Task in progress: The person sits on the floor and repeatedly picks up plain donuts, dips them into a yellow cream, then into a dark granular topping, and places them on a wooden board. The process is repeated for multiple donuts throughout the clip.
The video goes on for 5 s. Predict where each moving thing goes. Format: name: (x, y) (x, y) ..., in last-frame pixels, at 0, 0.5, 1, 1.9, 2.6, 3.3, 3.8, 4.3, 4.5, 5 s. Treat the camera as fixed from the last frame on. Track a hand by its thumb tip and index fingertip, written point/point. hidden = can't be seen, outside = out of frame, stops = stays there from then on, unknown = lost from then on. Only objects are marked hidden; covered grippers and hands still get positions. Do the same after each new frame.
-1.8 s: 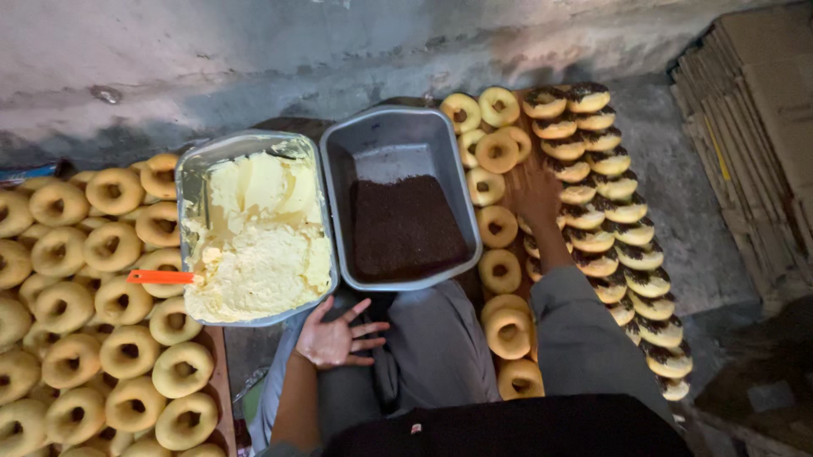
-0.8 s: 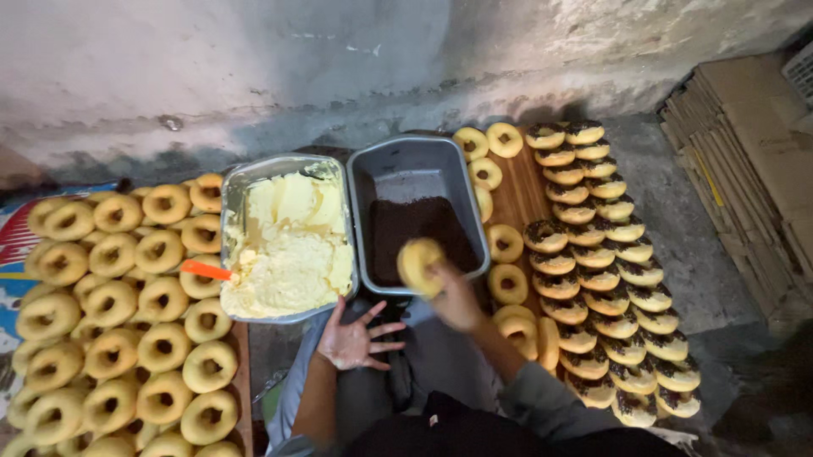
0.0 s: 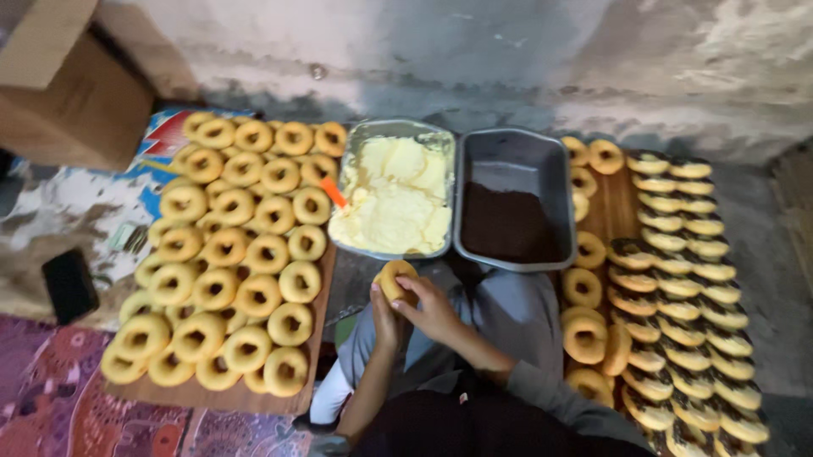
ring donut: (399, 279) (386, 242) (383, 248) (418, 287) (452, 271) (452, 268) (502, 240) (596, 244) (634, 233) (636, 230)
ring donut: (393, 289) (358, 285) (363, 285) (396, 287) (412, 291) (401, 287) (434, 305) (427, 310) (429, 311) (438, 299)
left hand: (371, 288)/(392, 275) (334, 286)/(356, 271) (334, 285)/(362, 270) (382, 284)/(395, 277) (382, 289)/(408, 276) (373, 288)/(398, 277) (405, 301)/(428, 297) (398, 302)/(421, 301) (400, 303)/(423, 299) (411, 289)/(438, 290)
right hand: (399, 301)/(401, 279) (383, 263)/(370, 252) (386, 268)/(375, 254) (424, 298)/(422, 286) (445, 303)/(446, 278) (467, 290)/(454, 264) (495, 248)/(493, 232) (621, 247)/(611, 238) (654, 236)/(657, 229) (646, 232)/(652, 226)

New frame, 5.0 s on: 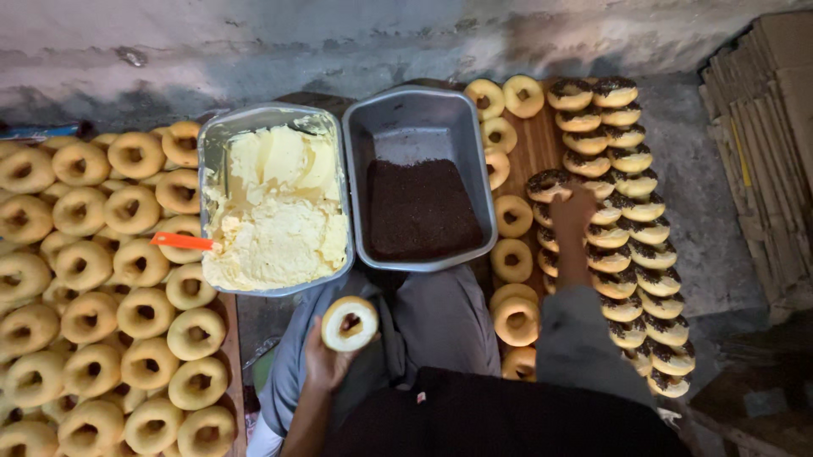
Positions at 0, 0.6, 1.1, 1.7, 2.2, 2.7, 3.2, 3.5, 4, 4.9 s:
ring donut: (349, 324) (415, 231) (416, 232) (557, 184) (555, 165) (555, 165) (555, 165) (555, 165) (551, 162) hidden
left hand: (317, 319)/(349, 311) (346, 279)/(376, 285) (343, 277)/(375, 285) (346, 271)/(382, 274) (351, 269)/(387, 274) (351, 267)/(388, 272) (350, 267)/(388, 273) (351, 267)/(388, 271) (348, 267)/(386, 270) (340, 269)/(377, 270)
right hand: (557, 194)/(563, 185) (417, 236)/(414, 222) (419, 236)/(416, 222) (580, 183)/(585, 172) (576, 165)/(585, 167) (539, 192)/(584, 163) (548, 198)/(584, 173) (546, 194)/(582, 172) (536, 173)/(574, 150) (504, 138)/(512, 116)

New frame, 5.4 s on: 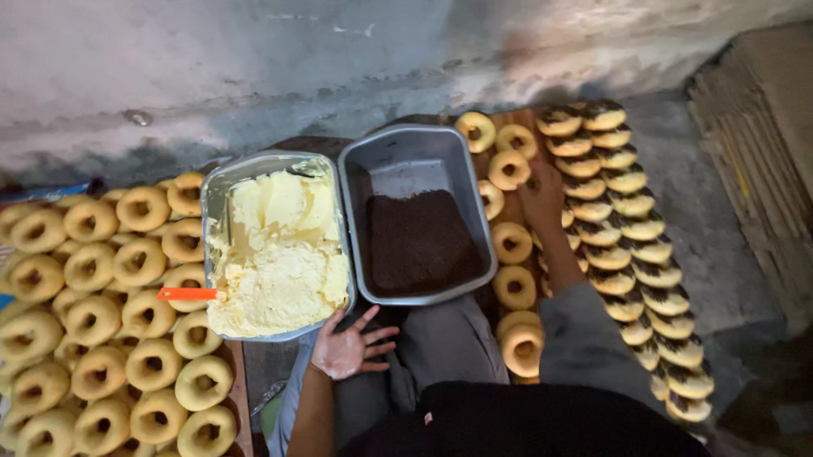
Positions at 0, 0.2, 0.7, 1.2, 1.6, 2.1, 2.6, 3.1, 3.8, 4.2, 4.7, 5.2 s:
ring donut: (508, 169) (508, 169) (508, 169) (508, 169) (508, 169) (499, 163) (494, 156) (505, 250) (503, 263) stops
ring donut: (516, 141) (516, 141) (516, 141) (516, 141) (516, 141) (516, 141) (505, 128) (487, 199) stops
ring donut: (523, 349) (523, 349) (523, 349) (488, 357) (420, 342) (347, 373) (345, 362) (351, 352) (336, 359) (264, 378) (243, 377) (244, 383)
ring donut: (555, 353) (555, 353) (564, 351) (532, 355) (436, 333) (365, 365) (364, 362) (366, 351) (372, 358) (271, 363) (227, 362) (237, 369)
left hand: (341, 309)/(378, 307) (345, 313)/(383, 311) (359, 325)/(391, 323) (398, 360)/(424, 351) (403, 339)/(404, 318) (338, 359)/(350, 347) (331, 360)/(349, 346) (335, 355)/(352, 341) (313, 371)/(328, 354) (227, 391)/(257, 363) (200, 376)/(227, 354) (200, 390)/(228, 362)
right hand: (521, 188)/(532, 169) (564, 282)/(571, 271) (545, 379)/(567, 361) (485, 390)/(498, 363) (434, 386)/(426, 382) (511, 155)/(509, 146) (507, 152)/(506, 139) (506, 241)/(504, 223) (378, 340)/(363, 332) (276, 385)/(266, 367) (244, 380)/(223, 367) (248, 389)/(231, 373)

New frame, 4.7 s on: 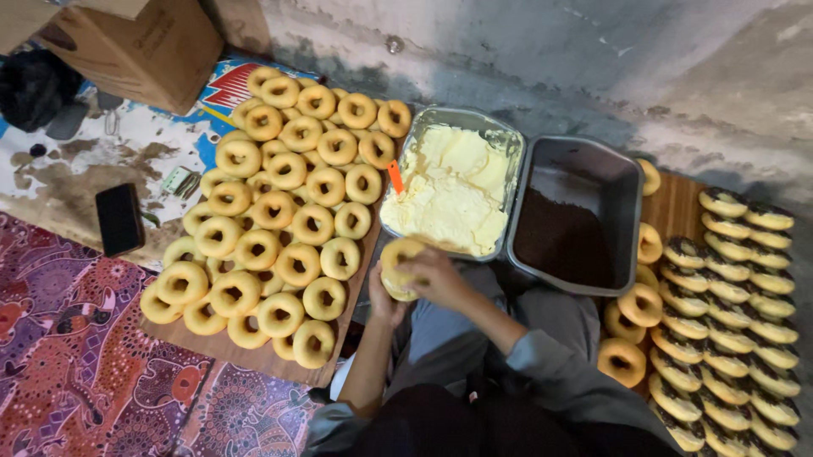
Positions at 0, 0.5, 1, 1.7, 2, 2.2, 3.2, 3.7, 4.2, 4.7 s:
ring donut: (399, 281) (404, 285) (423, 287) (466, 293) (465, 282) (493, 311) (489, 303) (499, 309) (558, 259) (555, 239)
ring donut: (404, 260) (415, 267) (456, 270) (495, 275) (528, 243) (539, 239) (710, 234) (702, 243) stops
left hand: (376, 261)/(402, 256) (377, 270)/(406, 260) (394, 278)/(420, 267) (441, 273)/(465, 268) (442, 268)/(465, 265) (473, 290)/(492, 294) (468, 282)/(487, 294) (480, 286)/(504, 293) (504, 271)/(526, 290) (501, 267)/(527, 286)
right hand: (414, 280)/(407, 261) (421, 287)/(418, 267) (445, 313)/(441, 286) (491, 304)/(494, 273) (543, 251)/(542, 230) (550, 239)/(549, 223) (734, 235)/(752, 232) (687, 253)/(688, 245) (583, 261)/(579, 257) (565, 242)/(560, 232)

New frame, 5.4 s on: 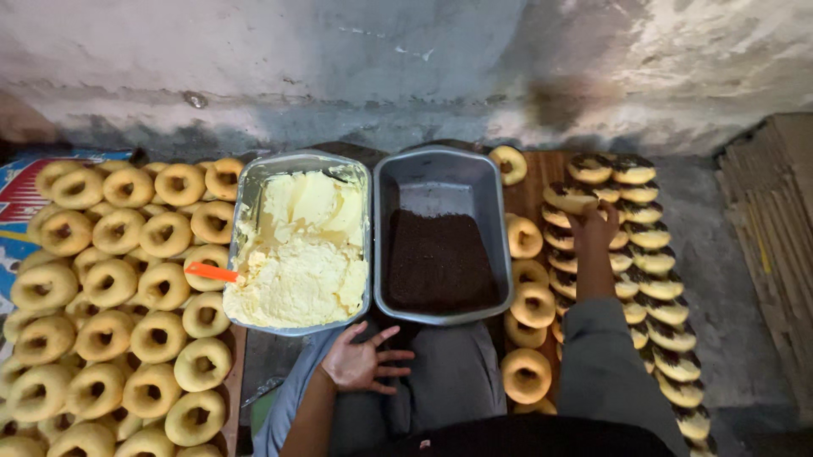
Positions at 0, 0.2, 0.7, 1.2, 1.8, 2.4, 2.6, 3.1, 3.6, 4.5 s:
ring donut: (507, 165) (507, 165) (507, 165) (531, 171) (386, 367) (392, 371) (394, 373) (388, 376) (392, 378) (241, 435)
ring donut: hidden hidden hidden hidden outside outside outside (539, 358) (530, 346) (530, 346)
left hand: (365, 322)/(400, 329) (364, 322)/(398, 329) (360, 324)/(398, 329) (360, 324)/(397, 329) (373, 340)/(410, 349) (381, 349)/(423, 371) (381, 351)/(424, 371) (375, 353)/(417, 370) (377, 357)/(420, 376) outside/(223, 438)
right hand: (588, 201)/(602, 194) (575, 185)/(587, 178) (542, 191)/(544, 176) (526, 188)/(538, 176) (477, 420)/(484, 397) outside outside (559, 377)/(573, 377) outside (308, 456)/(274, 437)

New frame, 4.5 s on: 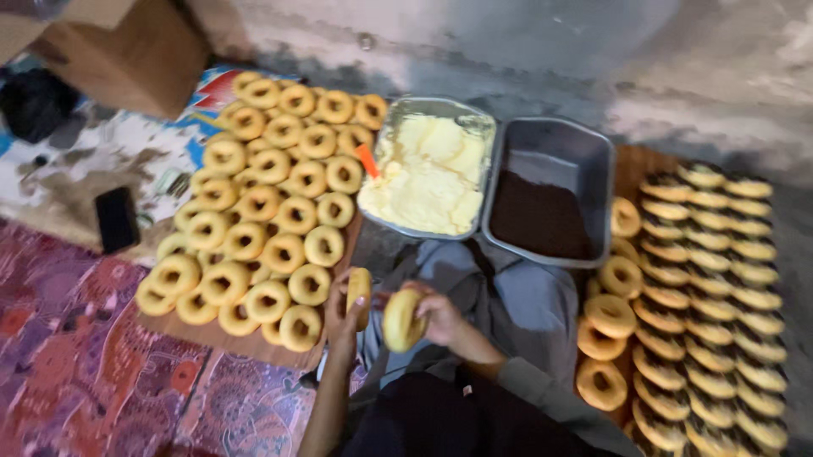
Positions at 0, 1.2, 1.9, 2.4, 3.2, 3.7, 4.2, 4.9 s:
ring donut: (358, 298) (334, 292) (368, 263) (378, 274) (413, 268) (422, 274) (429, 253) (466, 285)
ring donut: (404, 319) (335, 277) (377, 228) (381, 246) (432, 267) (435, 268) (487, 232) (557, 217)
left hand: (364, 298)/(357, 284) (309, 283)/(331, 268) (343, 259)/(364, 246) (351, 262)/(373, 251) (399, 273)/(406, 253) (398, 261)/(426, 253) (406, 242)/(432, 237) (441, 269)/(466, 272)
right hand: (422, 313)/(397, 292) (358, 294)/(348, 280) (385, 254)/(378, 236) (389, 270)/(384, 249) (429, 278)/(434, 257) (446, 279)/(449, 255) (494, 254)/(493, 221) (580, 219)/(566, 211)

